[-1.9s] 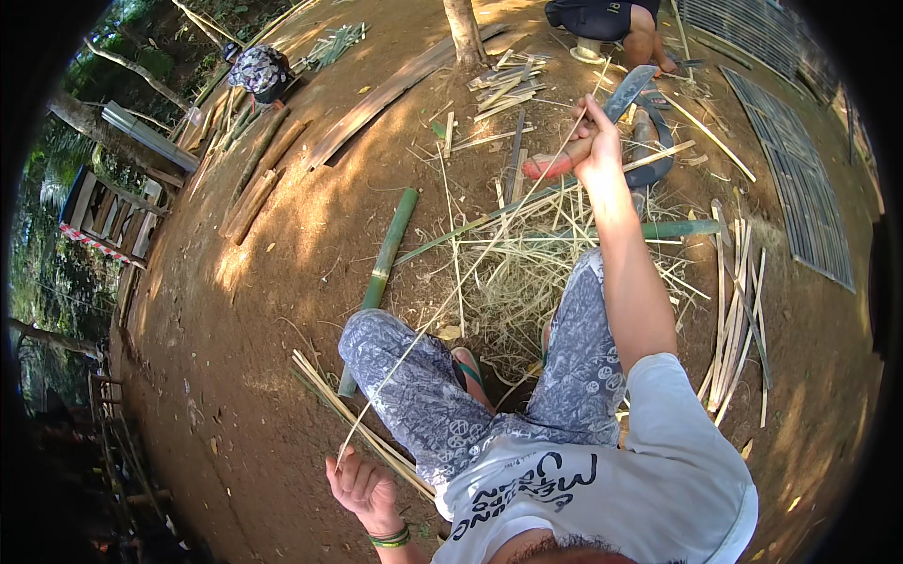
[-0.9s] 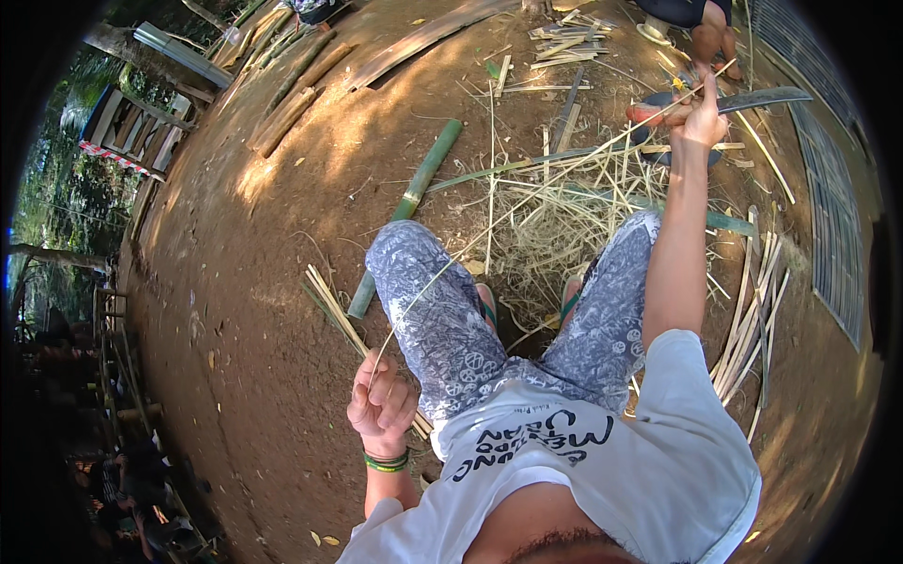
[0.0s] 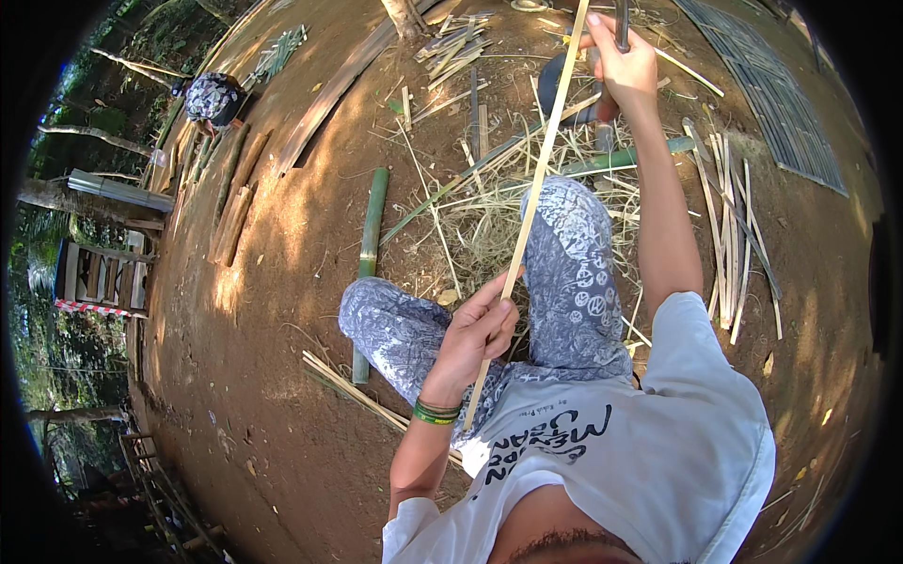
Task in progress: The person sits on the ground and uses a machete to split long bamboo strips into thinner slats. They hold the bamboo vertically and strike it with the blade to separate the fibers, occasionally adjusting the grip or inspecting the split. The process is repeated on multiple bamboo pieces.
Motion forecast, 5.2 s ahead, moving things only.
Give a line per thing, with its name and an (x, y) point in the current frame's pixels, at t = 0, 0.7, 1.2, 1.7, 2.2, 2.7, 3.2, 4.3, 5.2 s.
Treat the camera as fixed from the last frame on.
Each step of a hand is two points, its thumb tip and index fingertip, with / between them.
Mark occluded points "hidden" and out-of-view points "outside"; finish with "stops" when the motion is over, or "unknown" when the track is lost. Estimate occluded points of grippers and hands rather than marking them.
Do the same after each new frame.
machete with reddish wooden handle: (619, 35) (569, 135) (515, 257) (511, 267) (512, 265) (509, 271) (534, 231) (524, 250) (526, 257)
long thin bamboo strip: (532, 209) (552, 200) (530, 182) (529, 193) (534, 197) (522, 208) (541, 223) (547, 206) (531, 231)
left hand: (507, 304)/(518, 272) (528, 278)/(542, 248) (522, 272)/(528, 245) (523, 278)/(532, 254) (516, 304)/(519, 276) (497, 348)/(501, 316) (505, 333)/(515, 305) (510, 338)/(516, 305) (477, 400)/(484, 368)
right hand: (586, 28)/(584, 31) (547, 196)/(556, 194) (547, 279)/(550, 219) (539, 283)/(545, 216) (536, 286)/(548, 214) (535, 288)/(549, 217) (566, 259)/(575, 212) (549, 274)/(565, 209) (548, 275)/(572, 213)

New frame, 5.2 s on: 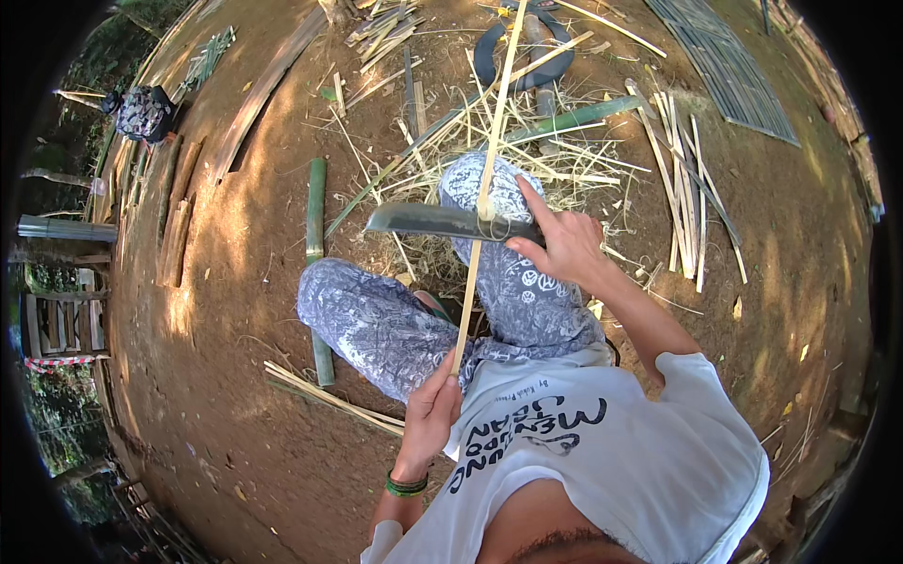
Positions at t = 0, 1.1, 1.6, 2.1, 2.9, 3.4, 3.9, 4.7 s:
machete with reddish wooden handle: (483, 226) (503, 166) (498, 151) (497, 136) (492, 116) (553, 103) (460, 203) (441, 227)
long thin bamboo strip: (484, 197) (495, 200) (495, 201) (518, 191) (450, 173) (428, 178) (481, 211) (471, 218)
left hand: (453, 383)/(454, 348) (489, 222)/(493, 192) (494, 223)/(495, 193) (496, 242)/(503, 214) (440, 171)/(447, 140) (428, 204)/(440, 188) (472, 228)/(484, 210) (471, 241)/(477, 217)
right hand: (509, 241)/(526, 175) (539, 209)/(539, 155) (508, 205)/(523, 210) (536, 185)/(546, 178) (482, 211)/(487, 188) (543, 178)/(549, 180) (492, 239)/(506, 176) (473, 247)/(489, 178)

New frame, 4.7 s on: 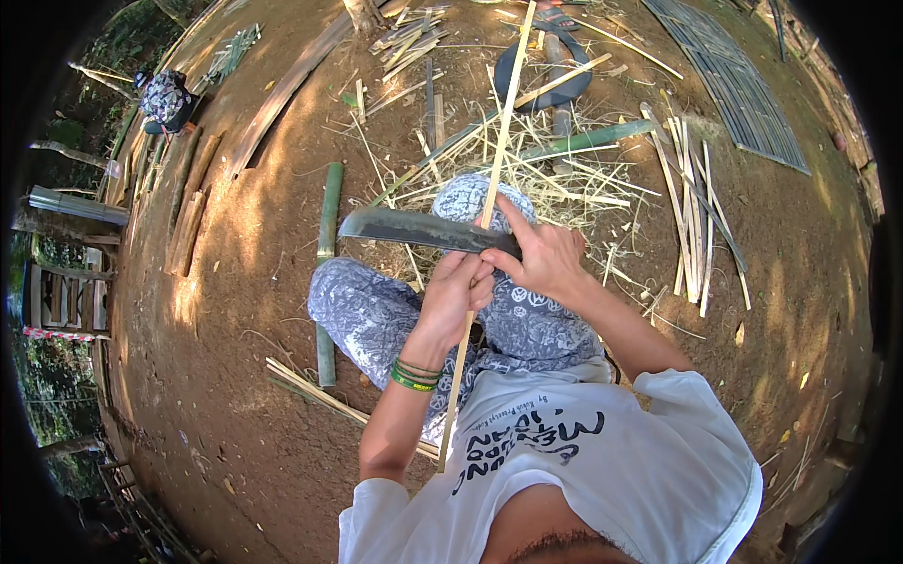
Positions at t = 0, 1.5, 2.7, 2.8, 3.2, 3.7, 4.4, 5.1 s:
machete with reddish wooden handle: (454, 235) (449, 218) (462, 233) (462, 234) (462, 233) (461, 238) (457, 254) (452, 254)
long thin bamboo strip: (484, 228) (483, 249) (482, 236) (483, 234) (486, 232) (485, 241) (482, 250) (476, 241)
left hand: (482, 251)/(489, 228) (475, 244)/(485, 225) (478, 244)/(487, 218) (479, 243)/(486, 217) (483, 240)/(486, 211) (479, 254)/(492, 252) (476, 267)/(485, 276) (470, 261)/(472, 230)
right hand: (484, 257)/(503, 191) (488, 240)/(488, 205) (489, 251)/(502, 195) (489, 252)/(502, 195) (492, 253)/(503, 196) (489, 257)/(505, 197) (486, 272)/(501, 208) (479, 263)/(494, 202)

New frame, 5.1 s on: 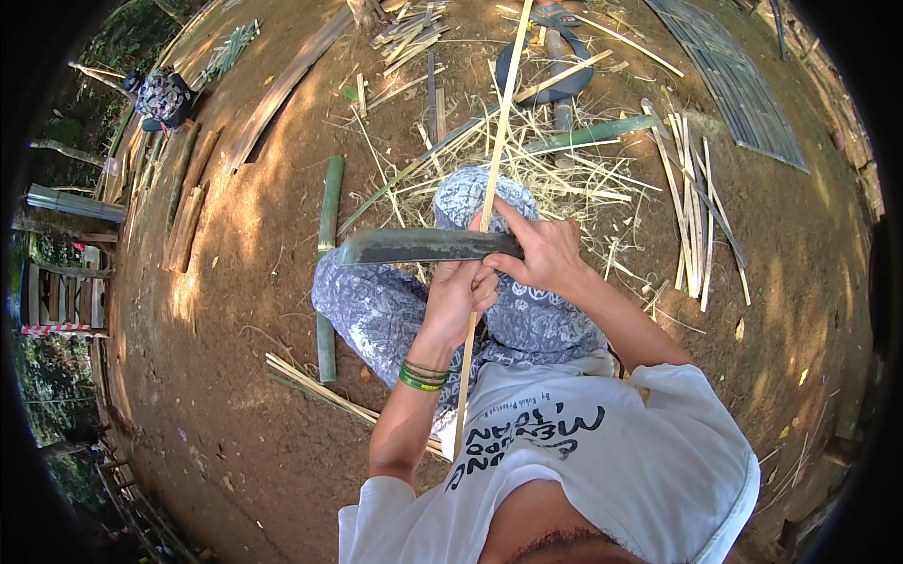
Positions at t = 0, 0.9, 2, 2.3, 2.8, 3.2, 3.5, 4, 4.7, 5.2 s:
machete with reddish wooden handle: (459, 245) (472, 220) (464, 227) (463, 236) (472, 206) (466, 235) (465, 240) (466, 249) (628, 74) (508, 106)
long thin bamboo strip: (483, 233) (490, 229) (483, 213) (481, 222) (485, 228) (486, 224) (480, 235) (473, 266) (467, 334) (468, 252)
left hand: (477, 252)/(479, 222) (483, 243)/(487, 216) (474, 225)/(476, 197) (474, 241)/(474, 210) (474, 249)/(478, 220) (476, 252)/(491, 237) (467, 279)/(476, 253) (458, 327)/(462, 291) (435, 418)/(442, 388) (454, 347)/(449, 312)
right hand: (486, 254)/(501, 194) (500, 237)/(516, 180) (490, 246)/(508, 179) (486, 257)/(507, 188) (499, 239)/(518, 184) (492, 256)/(511, 189) (491, 260)/(513, 188) (493, 266)/(506, 195) (632, 90)/(614, 100) (493, 178)/(495, 181)

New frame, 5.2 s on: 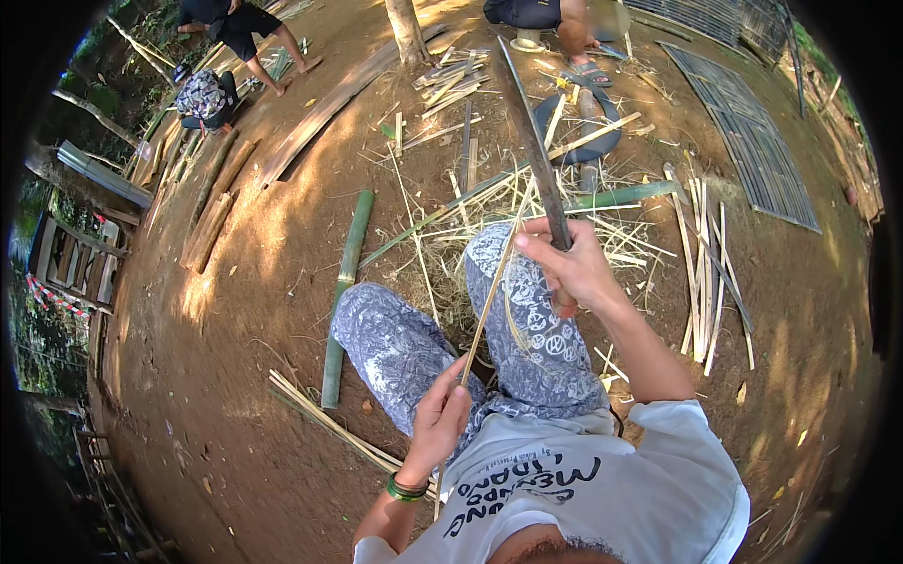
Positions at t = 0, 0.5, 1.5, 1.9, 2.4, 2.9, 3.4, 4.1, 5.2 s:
machete with reddish wooden handle: (542, 169) (463, 113) (727, 121) (627, 171) (483, 280) (486, 278) (488, 284) (499, 281) (658, 215)
long thin bamboo strip: (488, 303) (454, 231) (466, 319) (489, 313) (488, 315) (486, 326) (477, 338) (471, 361) (443, 382)
left hand: (463, 391)/(462, 357) (445, 288)/(436, 248) (451, 350)/(461, 324) (490, 309)/(498, 285) (494, 295)/(504, 290) (492, 308)/(500, 293) (484, 333)/(489, 304) (467, 378)/(473, 347) (435, 414)/(437, 386)
right hand: (521, 236)/(521, 238) (473, 192)/(484, 198) (705, 133)/(699, 142) (632, 219)/(637, 187) (506, 300)/(528, 239) (508, 297)/(531, 235) (510, 302)/(533, 238) (519, 296)/(546, 235) (660, 212)/(638, 237)

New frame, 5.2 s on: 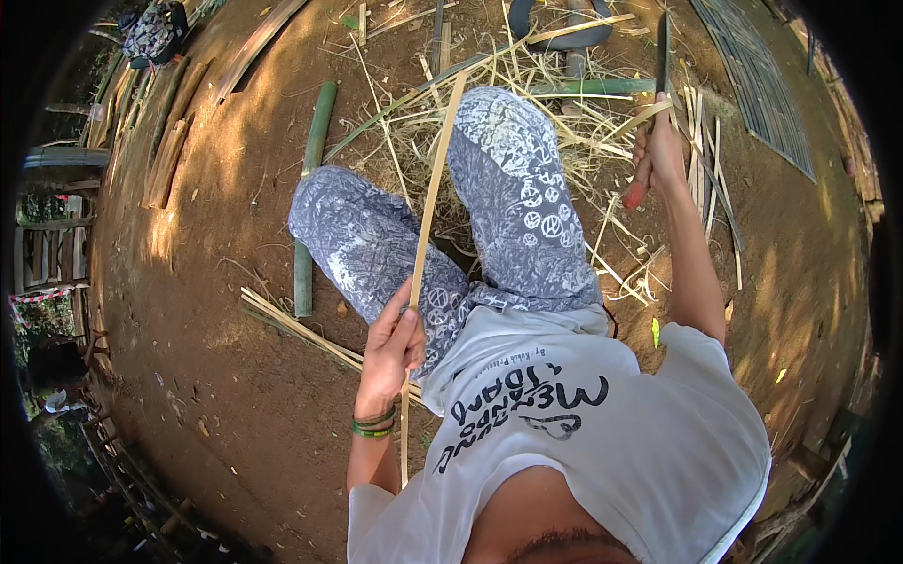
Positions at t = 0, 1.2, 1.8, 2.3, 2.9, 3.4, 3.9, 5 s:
machete with reddish wooden handle: (659, 102) (473, 150) (469, 154) (480, 146) (479, 153) (485, 140) (481, 149) (485, 163)
long thin bamboo strip: (418, 275) (469, 206) (467, 206) (464, 217) (478, 198) (472, 213) (475, 206) (446, 276)
left hand: (411, 313)/(411, 280) (479, 179)/(491, 164) (476, 179)/(490, 173) (468, 219)/(471, 186) (482, 194)/(483, 164) (473, 222)/(475, 190) (478, 215)/(479, 182) (431, 332)/(431, 298)
right hand: (662, 98)/(635, 122) (505, 174)/(531, 114) (503, 179)/(529, 116) (509, 169)/(533, 112) (510, 178)/(537, 116) (515, 169)/(542, 117) (514, 174)/(539, 113) (513, 182)/(542, 117)

